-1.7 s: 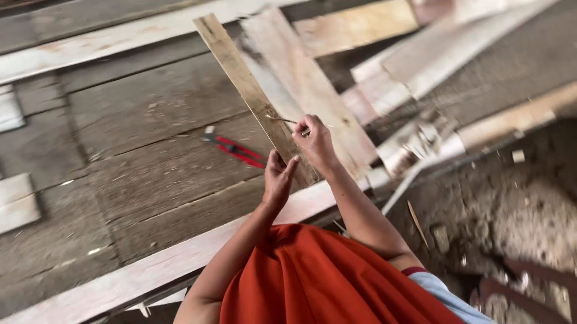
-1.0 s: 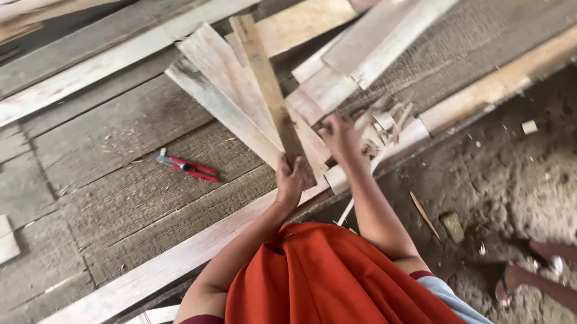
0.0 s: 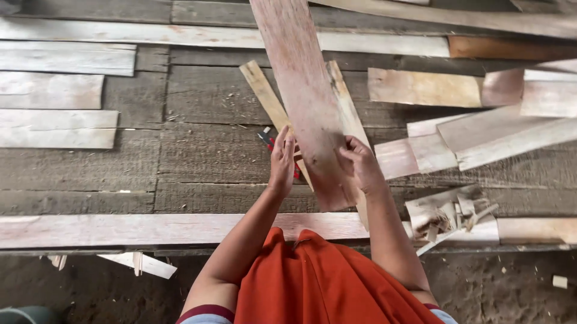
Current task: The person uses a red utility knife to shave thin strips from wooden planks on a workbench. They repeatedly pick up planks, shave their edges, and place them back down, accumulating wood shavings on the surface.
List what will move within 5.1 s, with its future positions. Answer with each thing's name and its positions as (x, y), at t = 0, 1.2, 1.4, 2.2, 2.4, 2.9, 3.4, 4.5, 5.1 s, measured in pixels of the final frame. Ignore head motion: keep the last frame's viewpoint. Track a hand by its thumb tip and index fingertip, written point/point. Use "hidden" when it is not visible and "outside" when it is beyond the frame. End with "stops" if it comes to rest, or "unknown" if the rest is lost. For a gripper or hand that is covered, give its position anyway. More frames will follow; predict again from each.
narrow wooden guide stick: (279, 119) (282, 96) (257, 113) (247, 107) (249, 104) (257, 105) (260, 104) (259, 104) (258, 99)
wide pinkish wooden plank: (304, 95) (191, 132) (188, 130) (175, 126) (174, 122) (182, 117) (181, 113) (177, 111) (177, 107)
red utility knife: (274, 148) (274, 148) (274, 148) (274, 148) (274, 148) (274, 148) (274, 148) (283, 124) (282, 123)
left hand: (288, 136)/(284, 126) (197, 126)/(182, 109) (216, 141)/(204, 106) (201, 143)/(195, 107) (203, 136)/(197, 103) (206, 135)/(203, 101) (259, 121)/(251, 93) stops
right hand: (340, 150)/(337, 141) (271, 140)/(297, 131) (267, 154)/(283, 143) (248, 142)/(269, 124) (253, 142)/(270, 121) (251, 138)/(273, 122) (256, 140)/(274, 122) (273, 134)/(283, 128) (269, 132)/(278, 129)

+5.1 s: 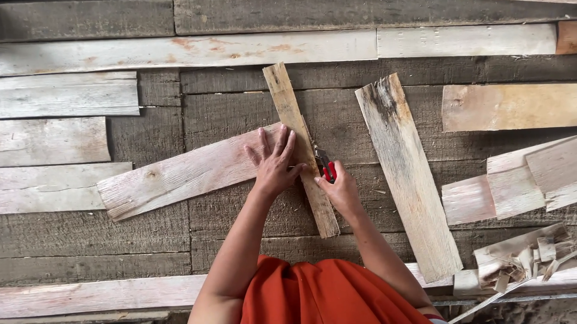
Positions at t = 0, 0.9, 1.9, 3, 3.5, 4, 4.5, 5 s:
red utility knife: (330, 172) (335, 149) (312, 134) (319, 159) (327, 182) (309, 129) (312, 141) (322, 160)
right hand: (314, 183)/(324, 176) (330, 140)/(331, 136) (306, 138)/(312, 133) (317, 170)/(319, 159) (324, 183)/(327, 179) (303, 134)/(312, 130) (303, 140)/(308, 137) (314, 162)/(321, 154)

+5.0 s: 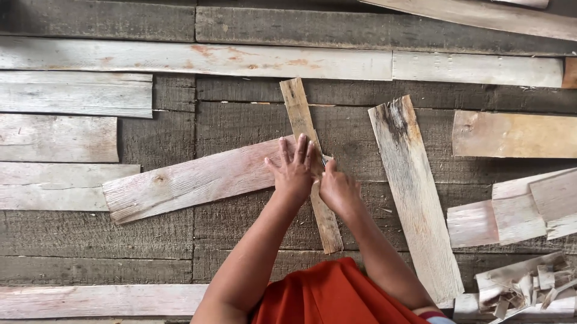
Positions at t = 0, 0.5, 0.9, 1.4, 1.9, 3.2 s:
red utility knife: (332, 176) (344, 207) (323, 149) (327, 168) (334, 181) (332, 174)
right hand: (324, 177)/(331, 170) (333, 196)/(340, 193) (319, 149)/(322, 143) (316, 157)/(321, 152) (328, 183)/(330, 176) (316, 160)/(323, 154)

